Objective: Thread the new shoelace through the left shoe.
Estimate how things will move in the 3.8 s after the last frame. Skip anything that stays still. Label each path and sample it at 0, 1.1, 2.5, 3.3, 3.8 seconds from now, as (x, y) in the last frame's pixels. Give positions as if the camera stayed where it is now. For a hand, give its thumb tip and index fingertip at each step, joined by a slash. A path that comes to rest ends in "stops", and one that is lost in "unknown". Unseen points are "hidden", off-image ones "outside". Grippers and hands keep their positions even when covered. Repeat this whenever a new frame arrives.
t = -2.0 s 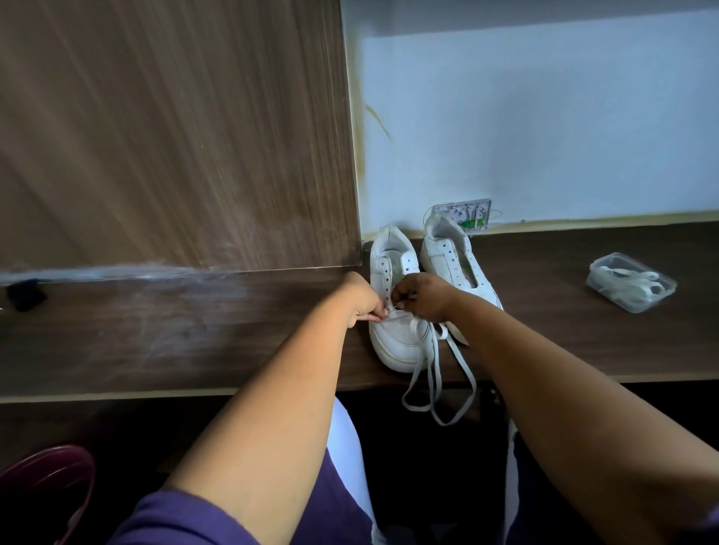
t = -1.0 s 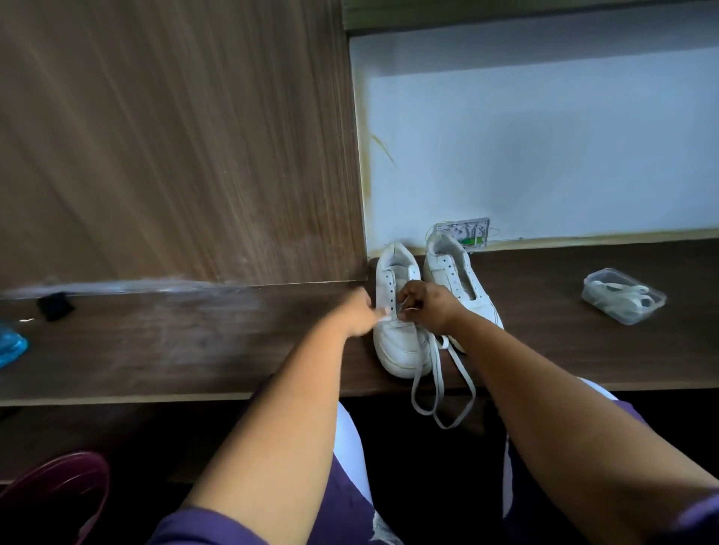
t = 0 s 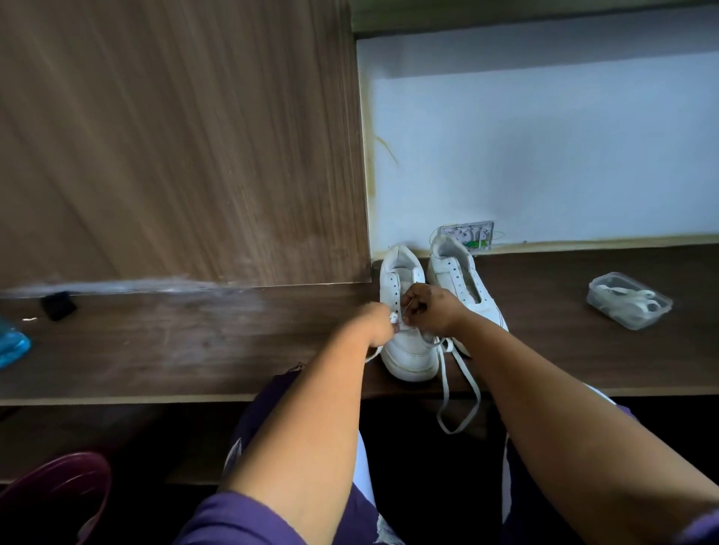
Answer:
white shoelace: (433, 342) (397, 325) (432, 330) (432, 332) (436, 335)
left hand: (397, 327)/(388, 328) (345, 256)/(362, 261) (404, 283)/(410, 284) (394, 297)/(396, 302) (403, 302)/(410, 303)
right hand: (408, 321)/(403, 308) (442, 273)/(437, 272) (406, 293)/(410, 287) (417, 290)/(425, 287) (425, 306)/(426, 308)

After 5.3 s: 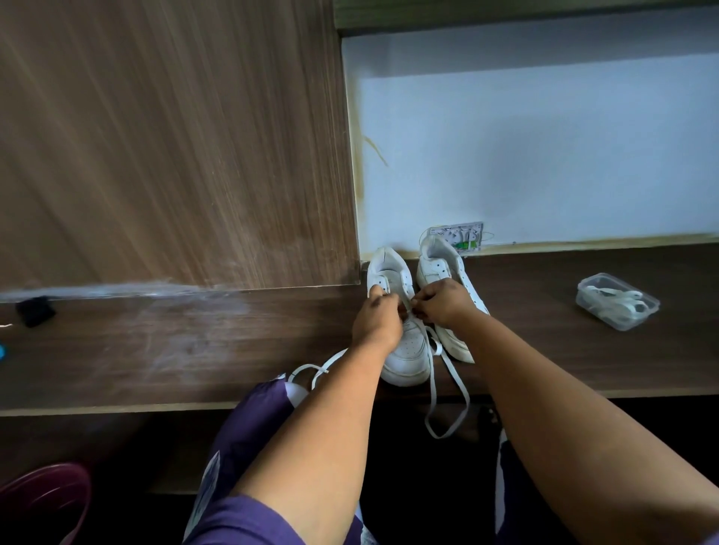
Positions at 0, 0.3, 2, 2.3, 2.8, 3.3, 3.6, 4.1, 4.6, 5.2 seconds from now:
white shoelace: (427, 337) (428, 336) (419, 322) (426, 332) (432, 321) (429, 326) (432, 319) (443, 334) (426, 298) (431, 307)
left hand: (387, 312)/(394, 307) (390, 313)/(395, 307) (379, 309)/(398, 314) (388, 309)/(400, 311) (389, 314)/(403, 316) (389, 313)/(402, 314) (404, 316)/(408, 310) (434, 326)/(440, 321) (373, 252)/(372, 245) (411, 258)/(417, 264)
right hand: (414, 306)/(412, 308) (416, 312)/(414, 305) (519, 256)/(516, 254) (414, 307)/(420, 309) (526, 252)/(516, 255) (441, 284)/(451, 291) (464, 283)/(472, 293) (457, 285)/(443, 269) (430, 285)/(428, 288) (431, 258)/(433, 263)

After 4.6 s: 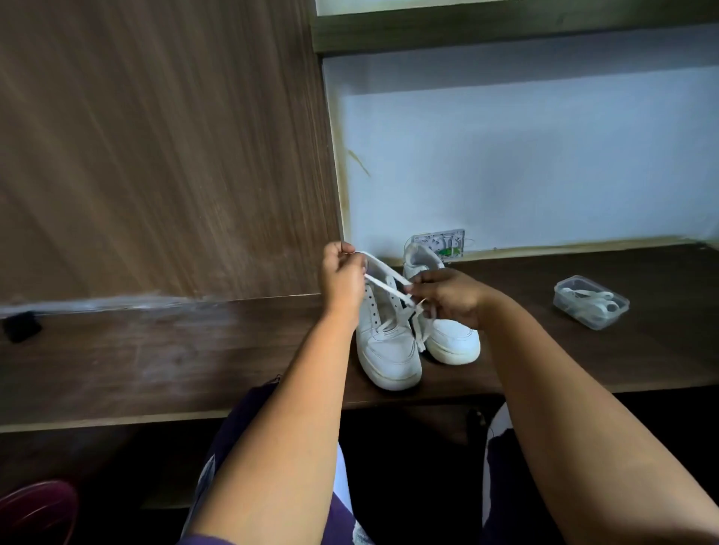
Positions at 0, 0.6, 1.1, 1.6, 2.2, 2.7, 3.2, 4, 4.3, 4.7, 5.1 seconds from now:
white shoelace: (407, 303) (410, 311) (414, 322) (440, 326) (410, 335) (393, 349) (393, 347) (384, 339) (373, 336) (359, 317) (369, 339)
left hand: (355, 261)/(354, 253) (391, 265)/(396, 271) (421, 322)/(410, 336) (464, 387)/(458, 396) (381, 311)/(362, 310) (369, 320)/(375, 320) (372, 324)/(375, 321) (328, 295)/(333, 287) (356, 295)/(348, 301) (280, 262)/(292, 260) (368, 324)/(352, 310)
right hand: (410, 290)/(408, 293) (409, 265)/(412, 270) (437, 249)/(451, 253) (449, 246)/(451, 244) (386, 296)/(392, 308) (393, 315)/(385, 317) (385, 320)/(382, 323) (383, 319)/(383, 314) (380, 319)/(375, 317) (389, 313)/(377, 321) (381, 327)/(375, 317)

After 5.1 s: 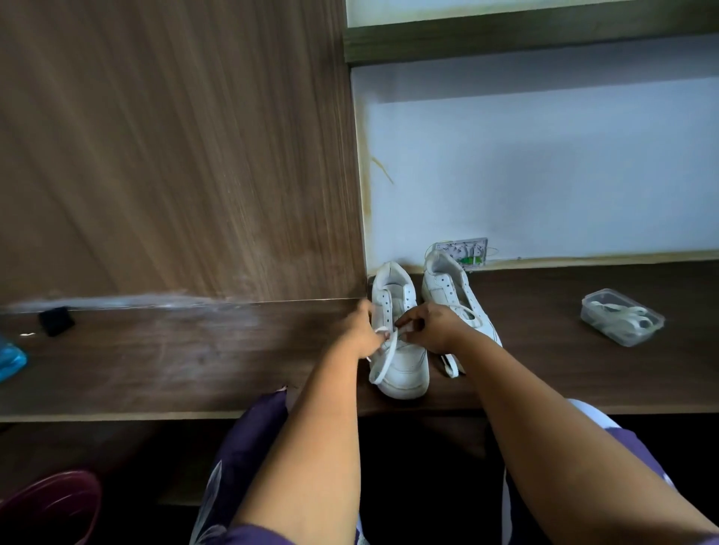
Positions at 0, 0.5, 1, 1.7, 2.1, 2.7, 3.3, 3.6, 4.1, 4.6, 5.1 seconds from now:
white shoelace: (390, 346) (376, 323) (379, 336) (376, 333) (389, 339) stops
left hand: (389, 331)/(373, 317) (298, 282)/(300, 284) (391, 319)/(370, 313) (351, 321)/(335, 313) (373, 327)/(376, 328) (385, 320)/(386, 331) (384, 334)/(388, 336) (387, 336)/(393, 335) (377, 327)/(382, 327) (390, 332)/(384, 332) (383, 331)/(385, 332)
right hand: (402, 335)/(396, 324) (407, 350)/(400, 323) (407, 350)/(397, 322) (416, 329)/(406, 307) (412, 315)/(405, 313) (400, 323)/(398, 323) (403, 331)/(399, 328) (404, 330)/(402, 327) (398, 330)/(399, 328) (416, 327)/(409, 327) (411, 331)/(407, 330)

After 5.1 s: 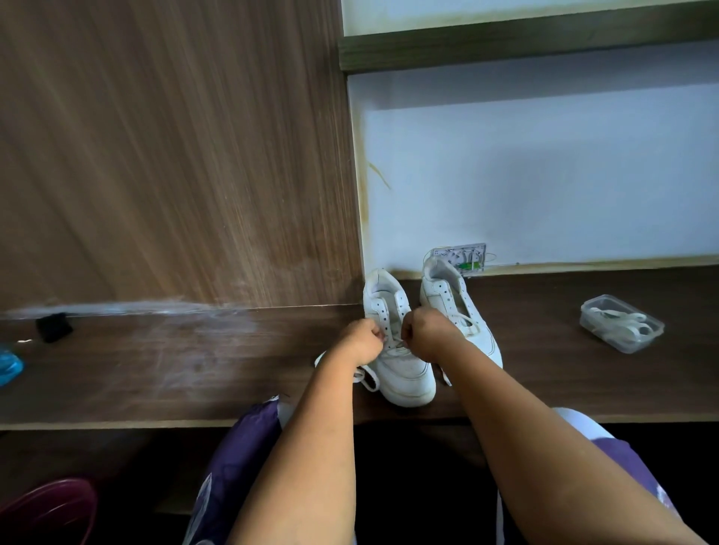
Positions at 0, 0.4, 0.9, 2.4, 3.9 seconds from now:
white shoelace: (388, 351) (388, 352) (386, 352) (398, 341) (401, 338)
left hand: (379, 338)/(382, 339) (381, 337)/(383, 336) (379, 339)/(383, 335) (392, 342)/(384, 341) (391, 330)/(392, 316)
right hand: (408, 338)/(404, 337) (398, 335)/(393, 335) (393, 333)/(396, 328) (401, 344)/(397, 336) (414, 332)/(414, 330)

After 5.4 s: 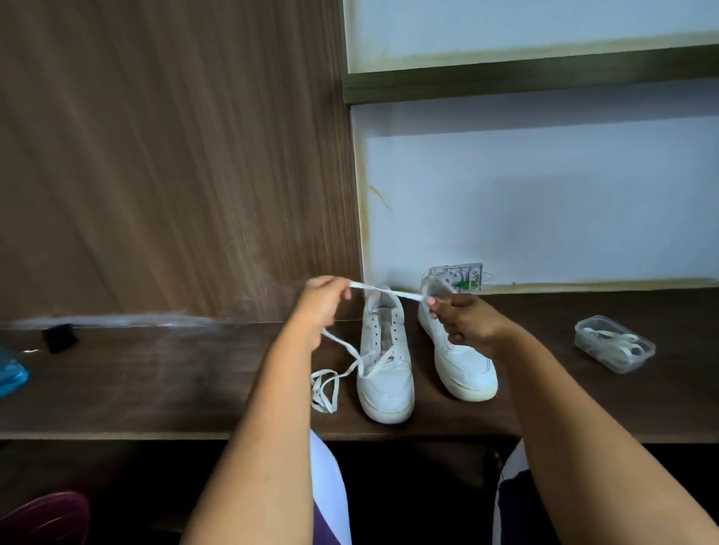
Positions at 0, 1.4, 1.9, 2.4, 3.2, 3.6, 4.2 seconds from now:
white shoelace: (351, 351) (358, 361) (354, 364) (363, 367) (364, 368) (374, 364) (355, 366)
left hand: (344, 285)/(345, 297) (377, 323)/(374, 323) (359, 335)/(360, 341) (360, 340)/(360, 346) (363, 341)/(363, 344) (371, 336)/(372, 337) (379, 316)/(373, 312)
right hand: (428, 296)/(435, 314) (372, 333)/(369, 319) (387, 332)/(380, 329) (382, 343)/(380, 343) (380, 348)/(380, 346) (386, 344)/(381, 347) (384, 335)/(383, 337)

